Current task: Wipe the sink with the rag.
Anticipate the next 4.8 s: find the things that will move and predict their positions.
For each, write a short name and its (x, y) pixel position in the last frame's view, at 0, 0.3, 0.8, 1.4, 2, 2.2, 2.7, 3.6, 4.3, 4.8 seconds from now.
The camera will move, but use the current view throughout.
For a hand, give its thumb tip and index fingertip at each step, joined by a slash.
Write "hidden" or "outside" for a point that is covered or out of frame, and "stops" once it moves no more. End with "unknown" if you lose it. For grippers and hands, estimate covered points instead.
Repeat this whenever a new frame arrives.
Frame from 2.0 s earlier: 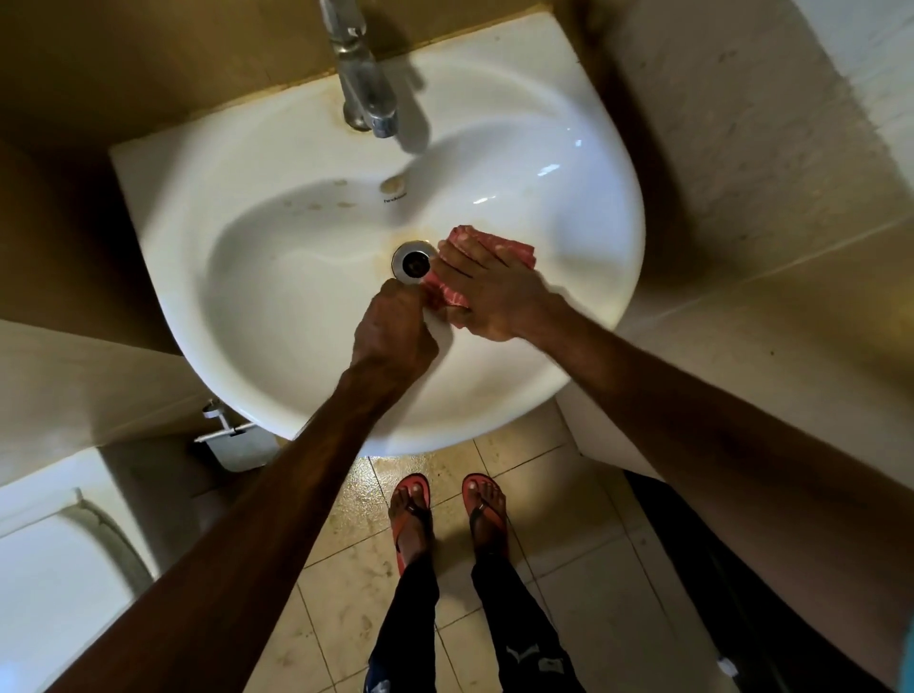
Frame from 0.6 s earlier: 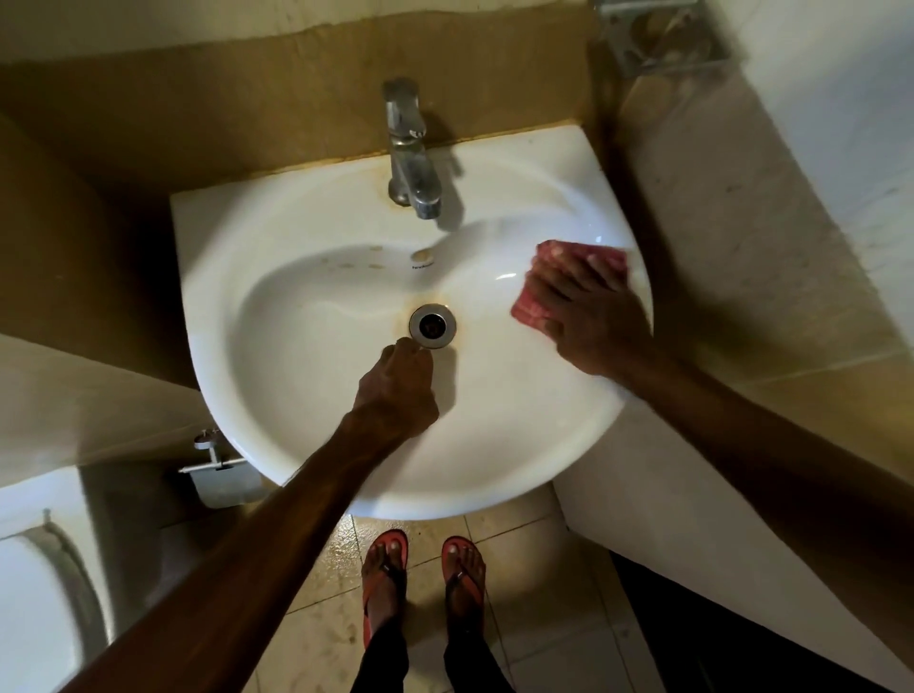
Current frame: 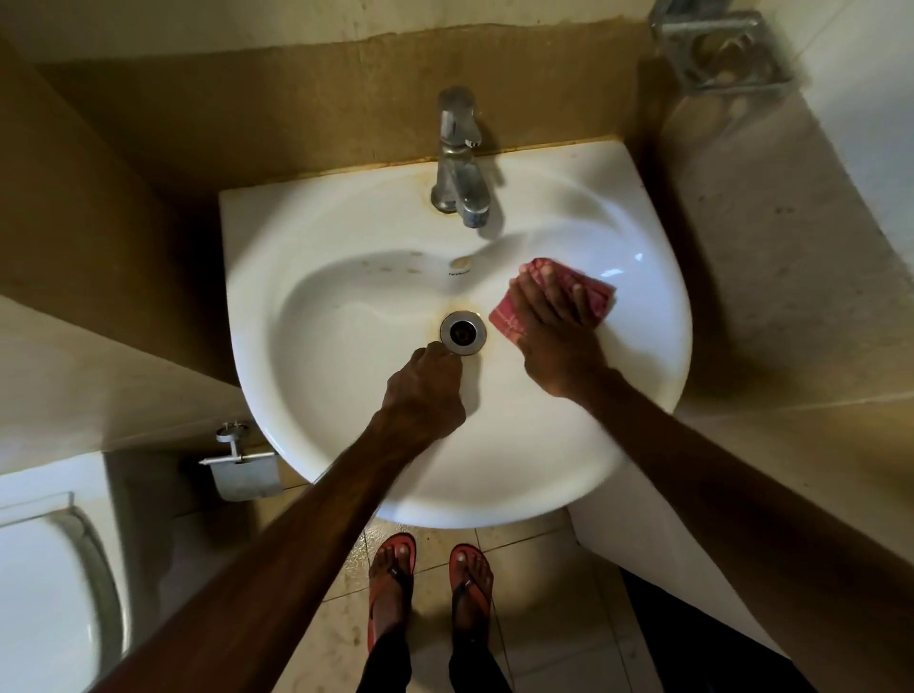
red checked rag: (551, 300) (497, 325) (550, 277) (653, 382) (662, 315) (639, 250) (660, 336) (582, 250) (582, 288) (485, 280)
left hand: (448, 395)/(450, 367) (438, 397)/(440, 372) (450, 408)/(451, 381) (529, 425)/(527, 407) (576, 401)/(599, 349) (581, 396)/(594, 348) (576, 398)/(607, 344) (503, 398)/(525, 359) (462, 389)/(478, 377) (442, 330)/(455, 310)
right hand: (533, 339)/(520, 285) (515, 358)/(460, 337) (568, 295)/(532, 295) (628, 406)/(628, 368) (636, 337)/(711, 286) (611, 293)/(672, 215) (611, 371)/(705, 318) (551, 279)/(581, 219) (607, 327)/(580, 277) (466, 293)/(501, 285)

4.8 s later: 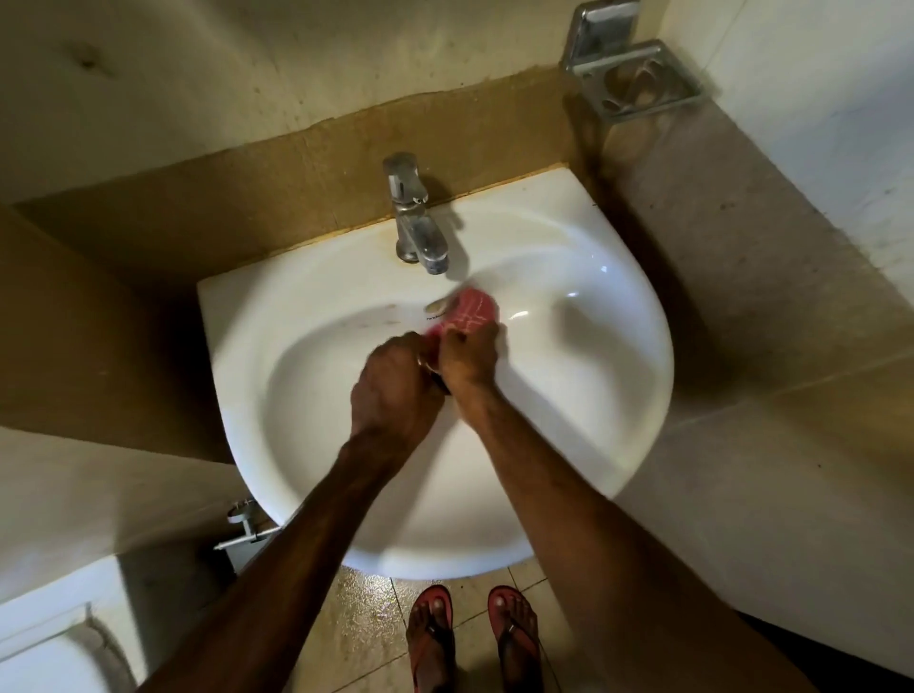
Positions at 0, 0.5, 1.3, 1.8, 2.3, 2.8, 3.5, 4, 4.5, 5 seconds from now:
red checked rag: (463, 317) (513, 266) (424, 327) (527, 279) (560, 298) (516, 226) (517, 230) (497, 220) (454, 241) (434, 269)
left hand: (426, 373)/(436, 351) (409, 376)/(411, 303) (351, 408)/(362, 331) (408, 413)/(396, 335) (470, 364)/(476, 290) (463, 339)/(464, 264) (461, 342)/(466, 260) (406, 388)/(410, 336) (328, 371)/(332, 306) (328, 377)/(340, 305)
right hand: (446, 332)/(479, 319) (474, 290)/(516, 269) (422, 329)/(415, 324) (549, 257)/(545, 267) (567, 335)/(567, 278) (531, 234)/(533, 203) (524, 229)/(537, 191) (499, 230)/(520, 196) (454, 253)/(435, 216) (423, 299)/(416, 256)

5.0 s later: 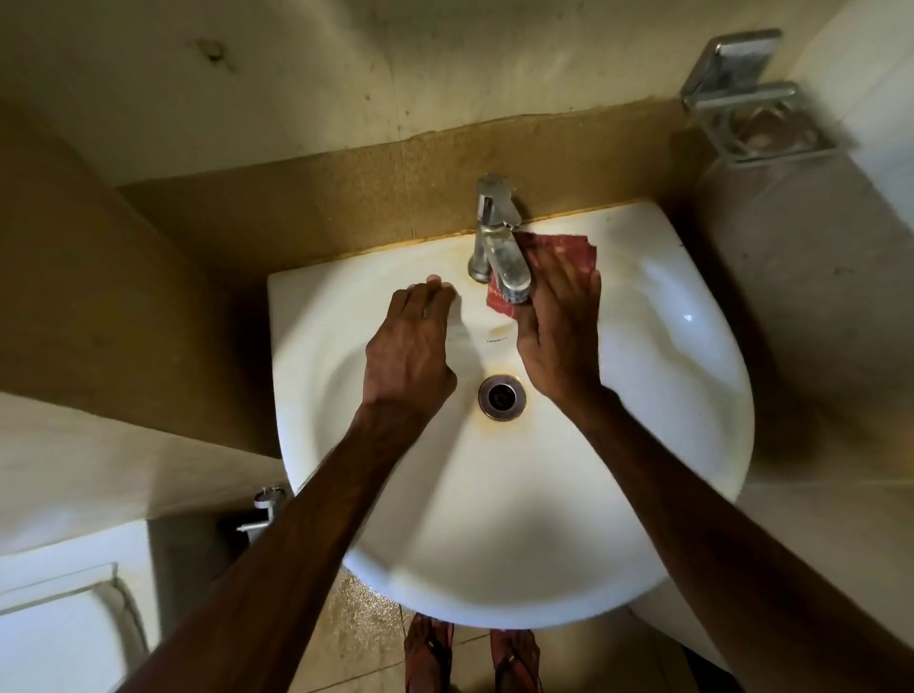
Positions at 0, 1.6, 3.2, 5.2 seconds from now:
red checked rag: (546, 269) (554, 243) (449, 353) (462, 598)
left hand: (427, 366)/(447, 294) (418, 347)/(453, 288) (338, 368)/(364, 312) (303, 407)/(308, 383)
right hand: (529, 299)/(528, 253) (553, 256)/(540, 228) (424, 376)/(479, 338) (492, 629)/(438, 577)

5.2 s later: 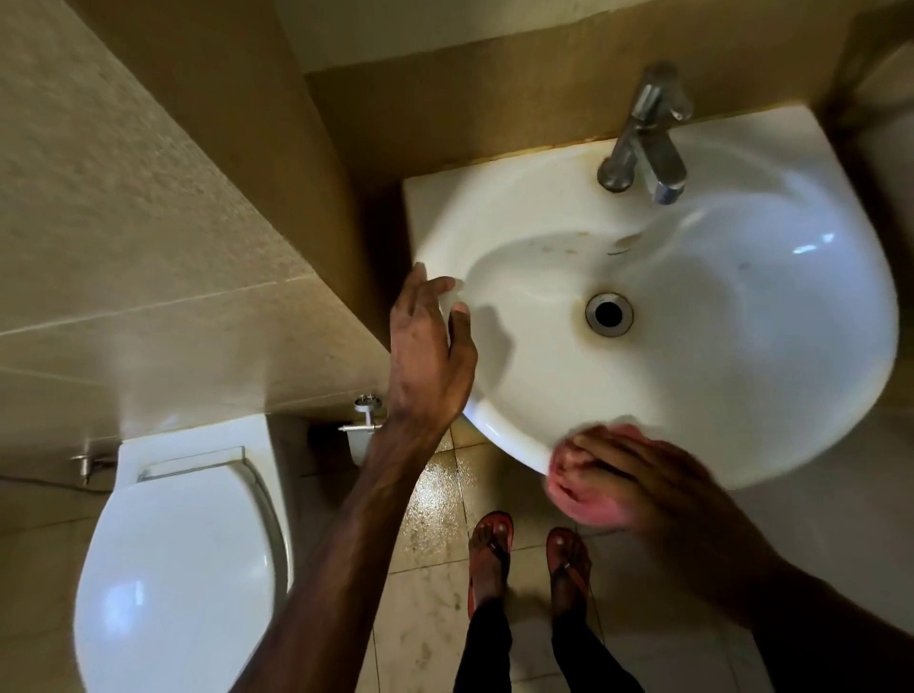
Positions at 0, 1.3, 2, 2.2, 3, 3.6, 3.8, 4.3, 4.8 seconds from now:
red checked rag: (597, 476) (619, 311) (555, 430) (725, 402) (759, 377) (646, 313) (769, 263) (673, 485) (853, 271)
left hand: (454, 302)/(451, 283) (505, 316)/(490, 290) (546, 329)/(560, 322) (567, 360)/(581, 359) (609, 394)/(597, 368) (608, 391)/(603, 361) (605, 396)/(599, 366) (607, 421)/(604, 378) (622, 411)/(631, 400)
right hand: (621, 506)/(580, 455) (565, 322)/(593, 292) (530, 451)/(515, 449) (706, 418)/(662, 392) (740, 410)/(718, 391) (670, 323)/(627, 331) (781, 302)/(738, 287) (667, 537)/(638, 500) (821, 300)/(834, 250)

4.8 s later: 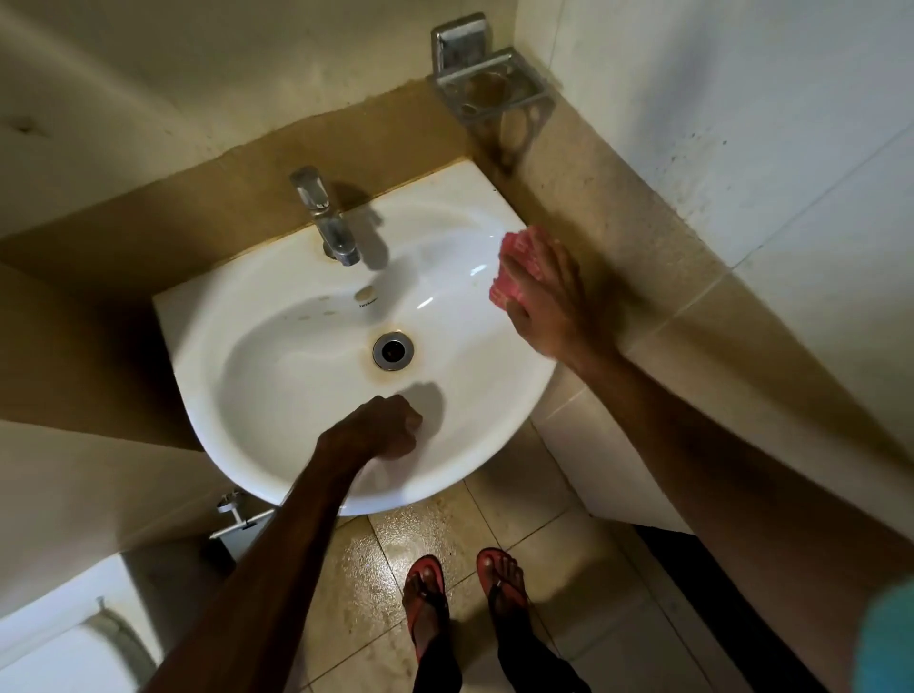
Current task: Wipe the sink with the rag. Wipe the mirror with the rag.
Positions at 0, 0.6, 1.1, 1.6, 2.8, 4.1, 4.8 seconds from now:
red checked rag: (520, 267) (515, 366) (415, 467) (181, 494) hidden hidden hidden
left hand: (402, 427)/(418, 413) (397, 444)/(417, 411) (352, 467)/(362, 453) (90, 589)/(145, 498) unknown
right hand: (506, 294)/(506, 255) (494, 388)/(494, 386) (423, 515)/(393, 466) (213, 497)/(212, 463) unknown

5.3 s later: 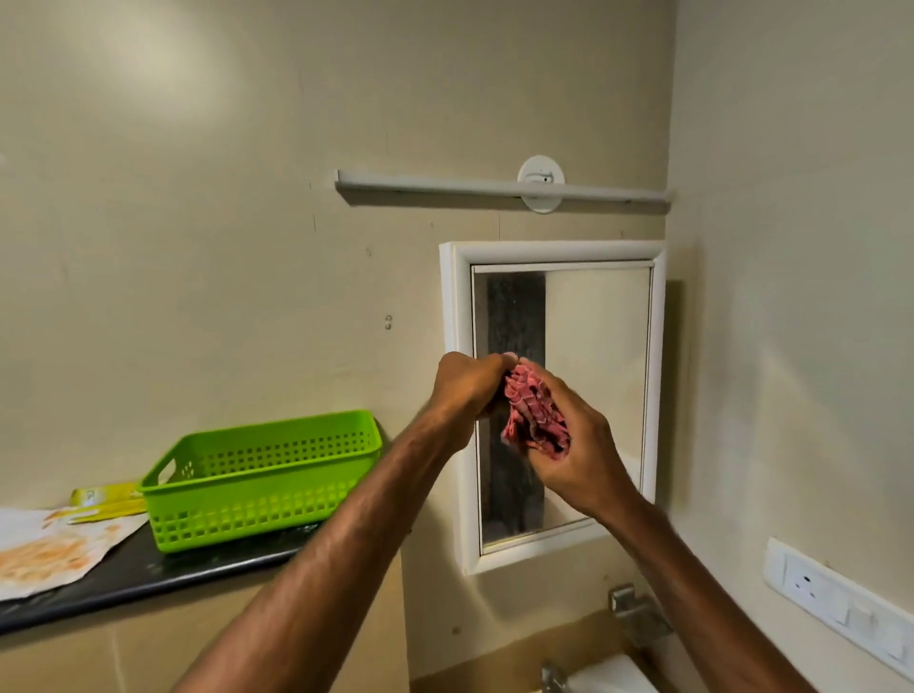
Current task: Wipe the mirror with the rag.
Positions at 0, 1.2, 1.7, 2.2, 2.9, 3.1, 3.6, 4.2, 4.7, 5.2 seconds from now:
red checked rag: (533, 409) (487, 272) (482, 277) (511, 290) (504, 305) (499, 304) (611, 296) (555, 306) (576, 312) (615, 327)
left hand: (509, 358)/(514, 376) (445, 261)/(451, 238) (447, 265)/(452, 235) (451, 272)/(444, 239) (459, 277)/(446, 242) (460, 281)/(447, 244) (469, 294)/(449, 251) (479, 294)/(467, 249) (487, 294)/(475, 251) (488, 294)/(476, 251)
right hand: (504, 442)/(524, 365) (463, 298)/(484, 256) (450, 310)/(477, 255) (496, 301)/(527, 259) (482, 317)/(510, 276) (472, 332)/(494, 279) (613, 298)/(639, 270) (545, 317)/(573, 268) (577, 322)/(596, 284) (620, 330)/(640, 300)

